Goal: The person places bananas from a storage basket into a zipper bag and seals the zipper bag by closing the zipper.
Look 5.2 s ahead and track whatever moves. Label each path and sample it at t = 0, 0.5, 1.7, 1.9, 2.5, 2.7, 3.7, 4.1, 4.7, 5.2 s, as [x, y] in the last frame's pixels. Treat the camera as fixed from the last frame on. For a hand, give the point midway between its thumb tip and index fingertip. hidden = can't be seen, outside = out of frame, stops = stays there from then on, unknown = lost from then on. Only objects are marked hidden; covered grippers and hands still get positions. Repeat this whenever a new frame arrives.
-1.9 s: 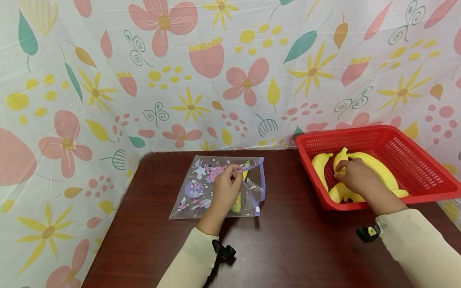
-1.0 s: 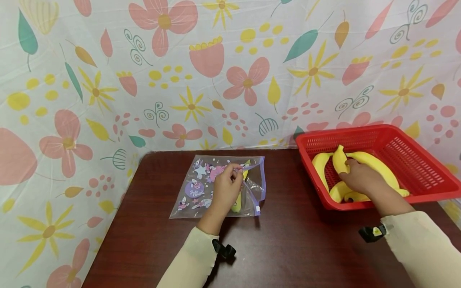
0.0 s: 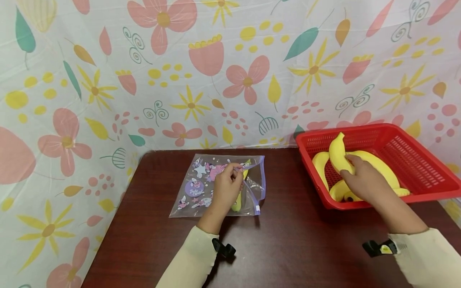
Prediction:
yellow banana: [338, 157] [329, 155] [303, 170] [298, 173] [286, 187] [284, 188] [269, 190] [265, 190] [258, 187] [255, 187]
right hand: [350, 162] [341, 162] [318, 175] [313, 179] [302, 191] [299, 192] [285, 195] [280, 194] [273, 190] [269, 192]

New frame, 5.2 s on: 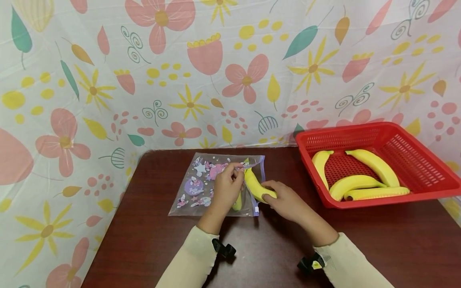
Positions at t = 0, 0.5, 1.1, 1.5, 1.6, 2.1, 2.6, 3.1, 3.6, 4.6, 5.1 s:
yellow banana: [254, 186] [252, 183] [245, 179] [238, 177] [237, 177] [234, 173] [231, 171] [229, 171] [225, 171] stops
right hand: [269, 191] [267, 188] [260, 187] [257, 187] [257, 186] [255, 184] [253, 185] [252, 193] [251, 196] [253, 190] [253, 191]

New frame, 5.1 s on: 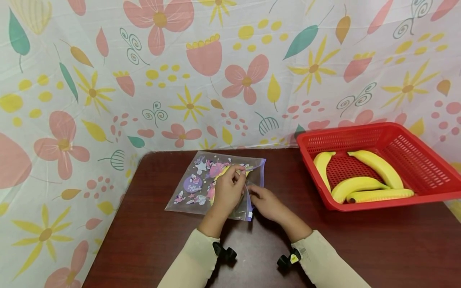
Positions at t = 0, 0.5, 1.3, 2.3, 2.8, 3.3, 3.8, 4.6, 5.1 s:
right hand: [253, 193] [256, 188] [267, 177] [290, 170] [306, 165] [320, 161] [326, 161] [327, 167] [327, 170]

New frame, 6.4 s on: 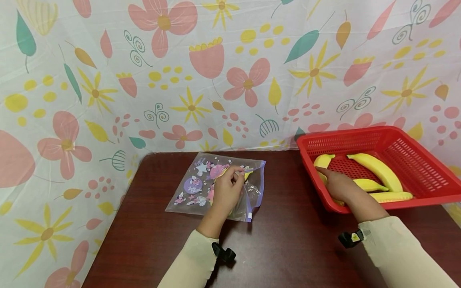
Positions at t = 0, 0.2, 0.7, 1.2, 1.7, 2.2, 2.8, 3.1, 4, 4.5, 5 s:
yellow banana: [321, 166] [320, 165] [320, 166] [320, 166] [321, 167] [322, 166] [325, 165] [326, 164] [328, 161] [327, 158] [325, 156]
right hand: [325, 176] [325, 178] [324, 179] [323, 178] [322, 174] [324, 171] [333, 163] [335, 162] [337, 159] [337, 156] [334, 155]

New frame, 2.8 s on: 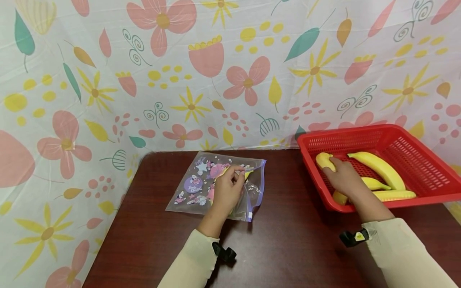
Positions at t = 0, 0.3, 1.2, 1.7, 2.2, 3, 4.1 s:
yellow banana: [326, 164] [326, 163] [328, 160] [327, 158] [324, 155] [316, 150] [305, 152]
right hand: [334, 162] [335, 161] [338, 158] [337, 155] [334, 154] [327, 155] [318, 160]

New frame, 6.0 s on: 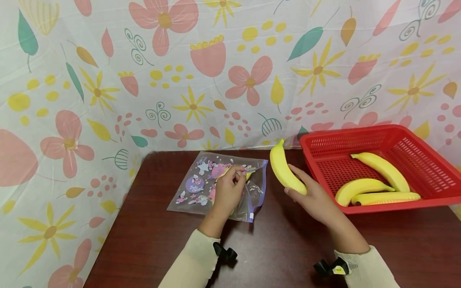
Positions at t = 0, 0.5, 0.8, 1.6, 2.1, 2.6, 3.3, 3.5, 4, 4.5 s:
yellow banana: [281, 169] [279, 176] [278, 181] [276, 191] [273, 194] [270, 194] [266, 192] [265, 192] [261, 192] [258, 192]
right hand: [294, 177] [294, 183] [293, 188] [291, 198] [287, 201] [284, 201] [280, 199] [278, 198] [274, 197] [272, 198]

